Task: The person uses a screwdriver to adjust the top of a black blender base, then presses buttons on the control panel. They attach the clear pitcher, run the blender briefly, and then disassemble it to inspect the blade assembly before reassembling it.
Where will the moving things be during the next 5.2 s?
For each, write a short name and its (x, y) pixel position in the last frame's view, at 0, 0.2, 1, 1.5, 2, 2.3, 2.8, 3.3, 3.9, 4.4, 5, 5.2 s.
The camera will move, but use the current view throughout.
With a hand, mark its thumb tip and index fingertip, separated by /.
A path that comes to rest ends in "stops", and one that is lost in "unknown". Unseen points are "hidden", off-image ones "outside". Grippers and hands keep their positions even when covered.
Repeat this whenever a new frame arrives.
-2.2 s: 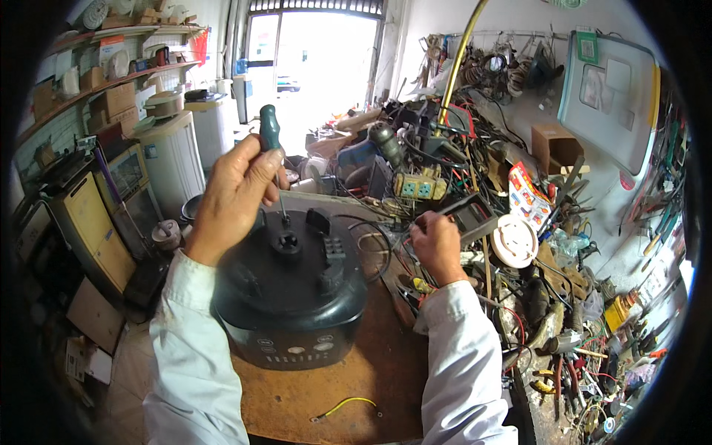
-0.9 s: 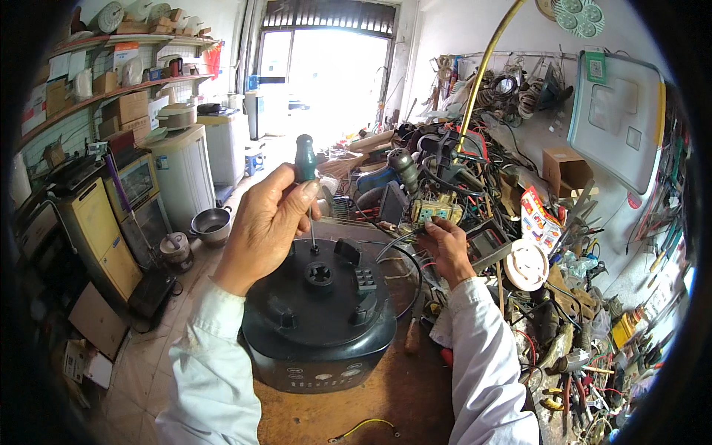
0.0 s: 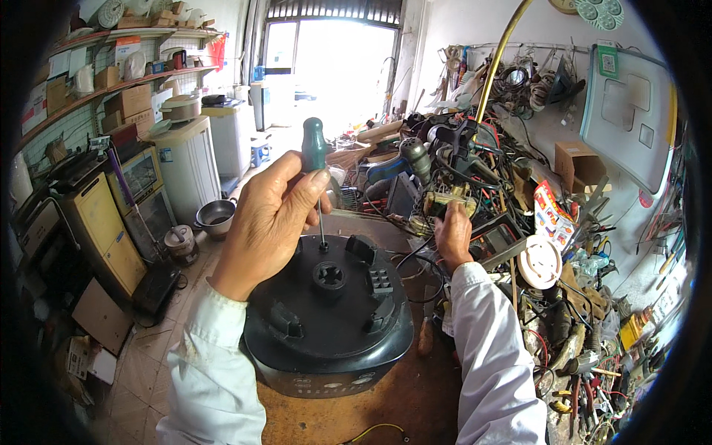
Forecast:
right hand: (439, 221)/(448, 208) (435, 219)/(445, 205) (441, 224)/(450, 217) (425, 313)/(426, 305) (360, 384)/(407, 298) (360, 377)/(409, 303) (372, 370)/(409, 301) (369, 370)/(407, 303) unknown

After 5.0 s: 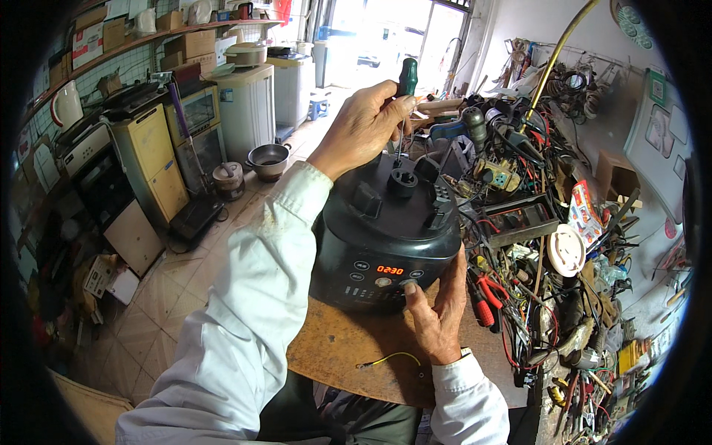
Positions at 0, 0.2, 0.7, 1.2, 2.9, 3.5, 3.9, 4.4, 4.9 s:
left hand: (419, 100)/(402, 121) (419, 99)/(402, 120) (420, 100)/(404, 119) (419, 100)/(403, 119) (403, 95)/(400, 108) (405, 95)/(398, 109) stops
right hand: (407, 286)/(454, 233) (408, 286)/(454, 233) (407, 286)/(452, 233) (407, 286)/(453, 233) (435, 279)/(449, 236) (423, 284)/(450, 234) stops

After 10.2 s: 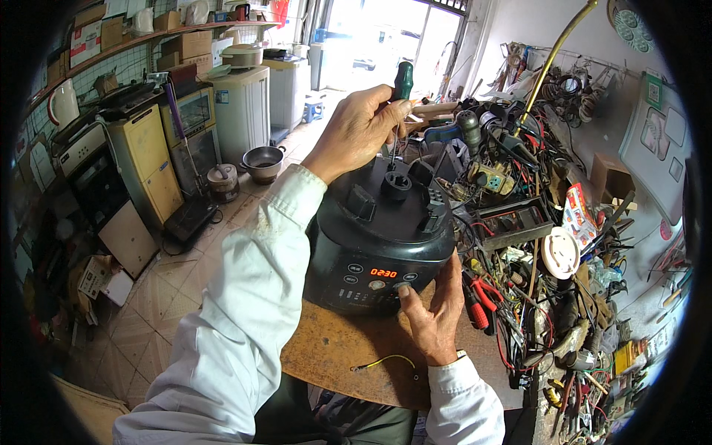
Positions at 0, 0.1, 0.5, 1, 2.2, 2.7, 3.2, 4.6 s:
right hand: (401, 289)/(443, 236) (400, 289)/(443, 236) (400, 289)/(443, 236) (401, 289)/(442, 236) (421, 287)/(444, 237) (436, 277)/(441, 237) (377, 291)/(445, 241) (458, 263)/(439, 243)

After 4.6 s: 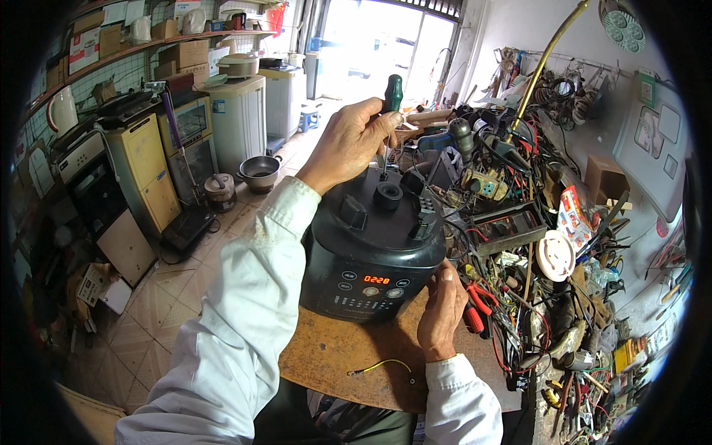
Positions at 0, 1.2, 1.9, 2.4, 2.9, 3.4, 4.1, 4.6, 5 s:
right hand: (452, 269)/(433, 250) (447, 270)/(431, 250) (447, 269)/(431, 250) (447, 270)/(432, 250) (445, 270)/(432, 250) (401, 294)/(430, 247) (393, 297)/(429, 247) stops

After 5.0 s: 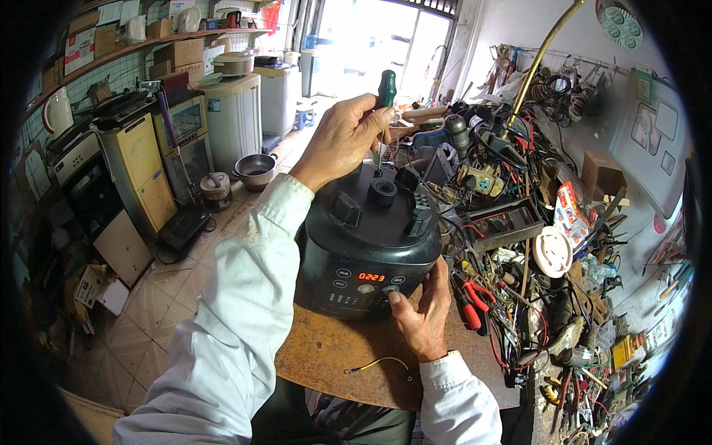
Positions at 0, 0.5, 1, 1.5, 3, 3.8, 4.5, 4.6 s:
green-handled screwdriver: (384, 116) (338, 74) (335, 75) (344, 79) (239, 263) (259, 303) (276, 318) (277, 320)
left hand: (396, 111)/(385, 131) (345, 68)/(357, 77) (345, 69)/(356, 77) (354, 73)/(359, 83) (238, 256)/(249, 261) (270, 303)/(256, 302) (286, 323)/(269, 319) (287, 326)/(269, 322)
right hand: (390, 295)/(425, 243) (394, 294)/(427, 243) (411, 288)/(426, 244) (421, 284)/(429, 244) (420, 262)/(410, 250) (422, 262)/(409, 254) (446, 264)/(422, 275) (450, 264)/(424, 280)

